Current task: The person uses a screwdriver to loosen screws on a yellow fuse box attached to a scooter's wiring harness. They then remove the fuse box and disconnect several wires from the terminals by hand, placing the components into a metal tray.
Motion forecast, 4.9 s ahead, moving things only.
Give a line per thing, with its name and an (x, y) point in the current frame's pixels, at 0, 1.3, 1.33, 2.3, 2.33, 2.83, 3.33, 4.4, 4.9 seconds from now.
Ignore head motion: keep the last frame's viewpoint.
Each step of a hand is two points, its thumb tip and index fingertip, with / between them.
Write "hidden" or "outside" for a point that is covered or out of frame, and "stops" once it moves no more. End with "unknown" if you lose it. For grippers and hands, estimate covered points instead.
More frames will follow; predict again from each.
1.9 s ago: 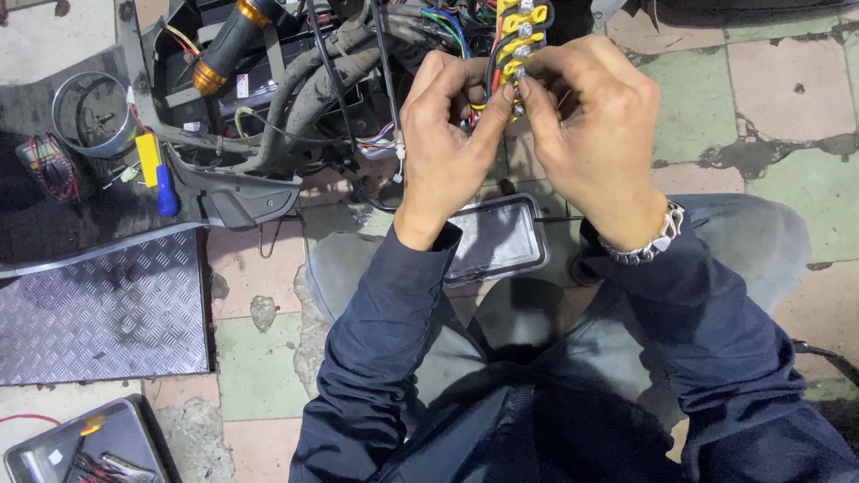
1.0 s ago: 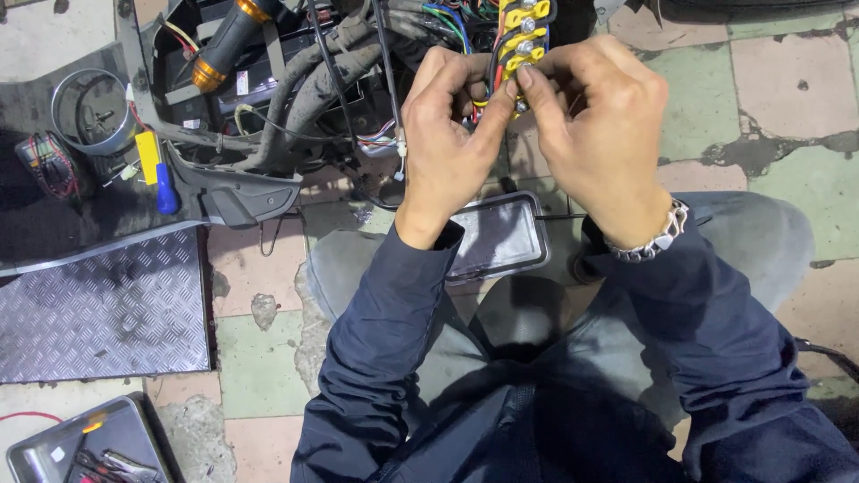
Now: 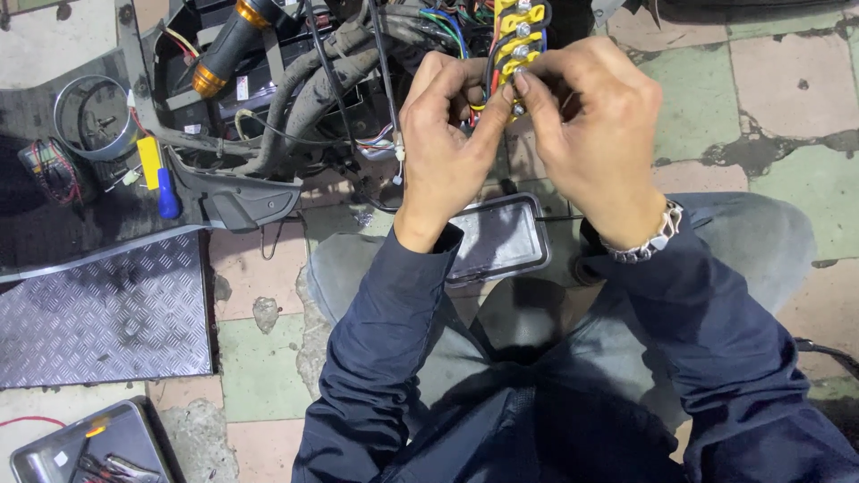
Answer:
yellow terminal block (fuse box): (518, 47) (521, 51) (522, 52) (522, 54) (522, 54) (517, 76) (524, 113) (510, 86) (509, 94)
left hand: (506, 93)/(500, 80) (509, 95)/(500, 84) (508, 95)/(501, 83) (509, 94)/(501, 81) (509, 95)/(501, 82) (504, 102)/(498, 88) (515, 100)/(495, 100) (500, 114)/(495, 87) (498, 113)/(492, 88)
right hand: (528, 83)/(532, 70) (528, 85)/(530, 66) (530, 87)/(529, 66) (530, 79)/(537, 66) (531, 79)/(537, 67) (557, 97)/(565, 78) (504, 236)/(511, 231) (530, 54)/(534, 51) (532, 64)/(533, 57)

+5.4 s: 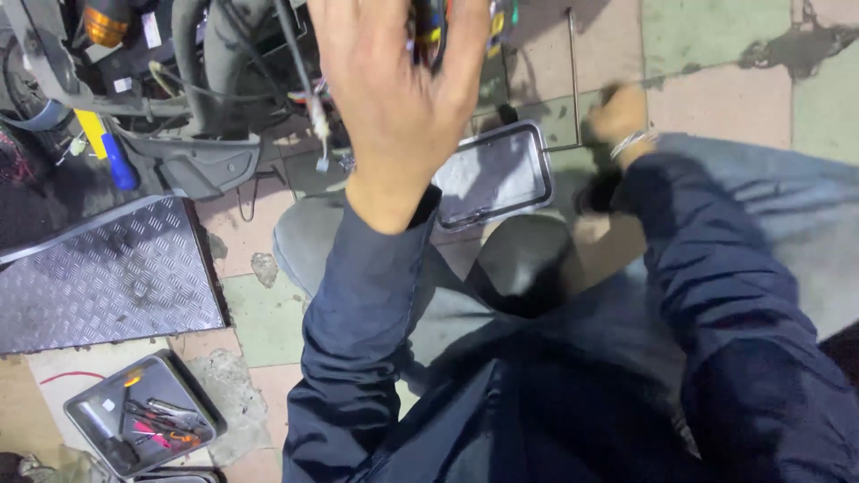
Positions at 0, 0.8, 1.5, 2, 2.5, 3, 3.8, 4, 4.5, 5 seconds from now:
T-handle socket wrench: (574, 91) (678, 43) hidden hidden outside (729, 415) (697, 381) (657, 269) (698, 65) (623, 84)
right hand: (606, 102)/(603, 97) (660, 69)/(657, 76) (853, 338)/(784, 326) (827, 357)/(744, 345) (746, 375)/(738, 345) (804, 371)/(768, 347) (841, 382)/(735, 364) (769, 363)/(766, 330) (650, 179)/(663, 146) (606, 152)/(623, 123)

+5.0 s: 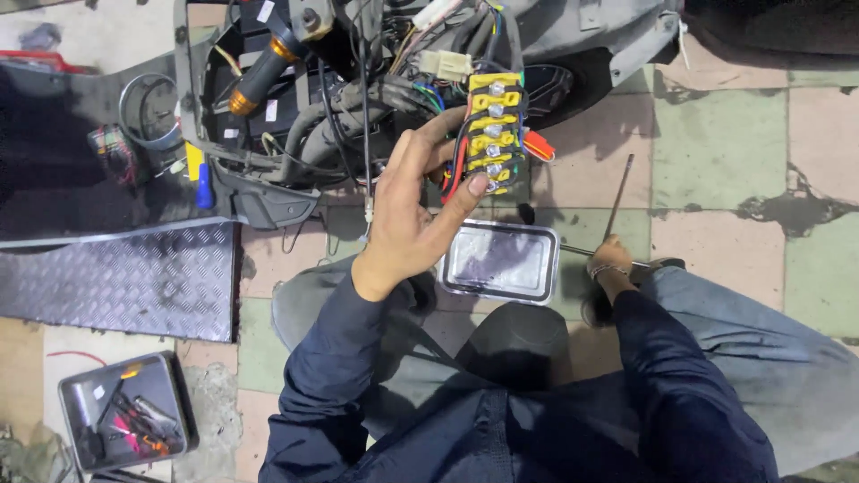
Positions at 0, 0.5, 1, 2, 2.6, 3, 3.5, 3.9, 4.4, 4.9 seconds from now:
T-handle socket wrench: (616, 208) (628, 172) stops
left hand: (479, 182)/(459, 119) (474, 157)/(453, 105) (469, 166)/(468, 125) (482, 145)/(476, 117) (491, 162)/(490, 130) (489, 157)/(490, 127) (486, 158)/(491, 126) (484, 158)/(486, 127) stops
right hand: (598, 259)/(615, 238) (568, 132)/(554, 105) (506, 127)/(488, 85) (523, 148)/(522, 141) (532, 152)/(521, 154) (523, 163)/(519, 162) (518, 169)/(513, 161) (516, 162)/(513, 155) (524, 169)/(511, 145) (522, 166)/(515, 151)

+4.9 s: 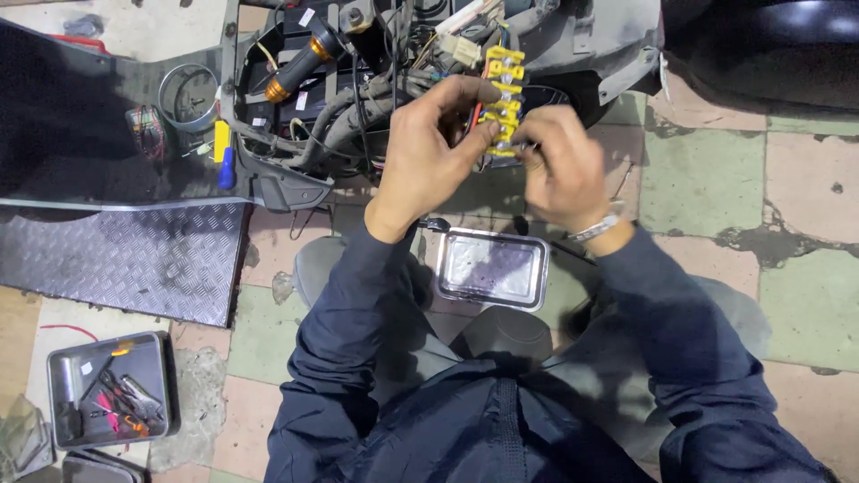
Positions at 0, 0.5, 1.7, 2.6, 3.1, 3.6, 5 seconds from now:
yellow terminal block (fuse box): (502, 105) (503, 94) (492, 98) (485, 105) (478, 135) (491, 118) (467, 147)
left hand: (489, 134)/(495, 102) (498, 147)/(488, 121) (497, 152)/(483, 136) (482, 158)/(459, 134) (483, 185)/(452, 180) (485, 159)/(474, 101) (494, 149)/(506, 133)
right hand: (526, 148)/(521, 131) (515, 131)/(517, 122) (516, 147)/(507, 125) (535, 142)/(536, 127) (507, 179)/(503, 158) (492, 169)/(502, 142) (478, 179)/(485, 156)

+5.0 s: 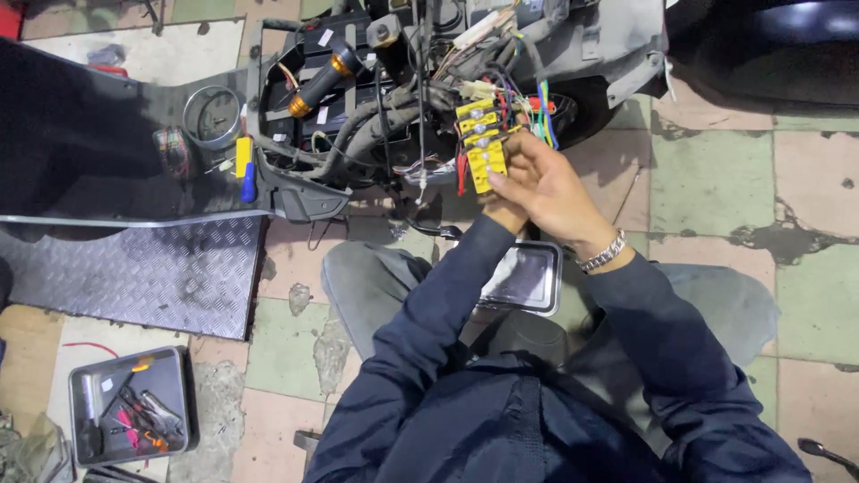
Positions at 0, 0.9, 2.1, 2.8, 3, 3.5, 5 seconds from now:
yellow terminal block (fuse box): (482, 145) (488, 123) (465, 116) (463, 120) (464, 119) (478, 119) (494, 113)
left hand: (502, 156)/(514, 140) (488, 127)/(478, 128) (454, 115)/(435, 135) (444, 107)/(428, 138) (448, 120)/(431, 136) (467, 109)/(454, 128) (497, 126)/(486, 117)
right hand: (492, 174)/(498, 153) (502, 172)/(504, 134) (479, 176)/(485, 129) (477, 175)/(482, 132) (477, 173)/(483, 130) (485, 172)/(490, 129) (501, 165)/(507, 125)

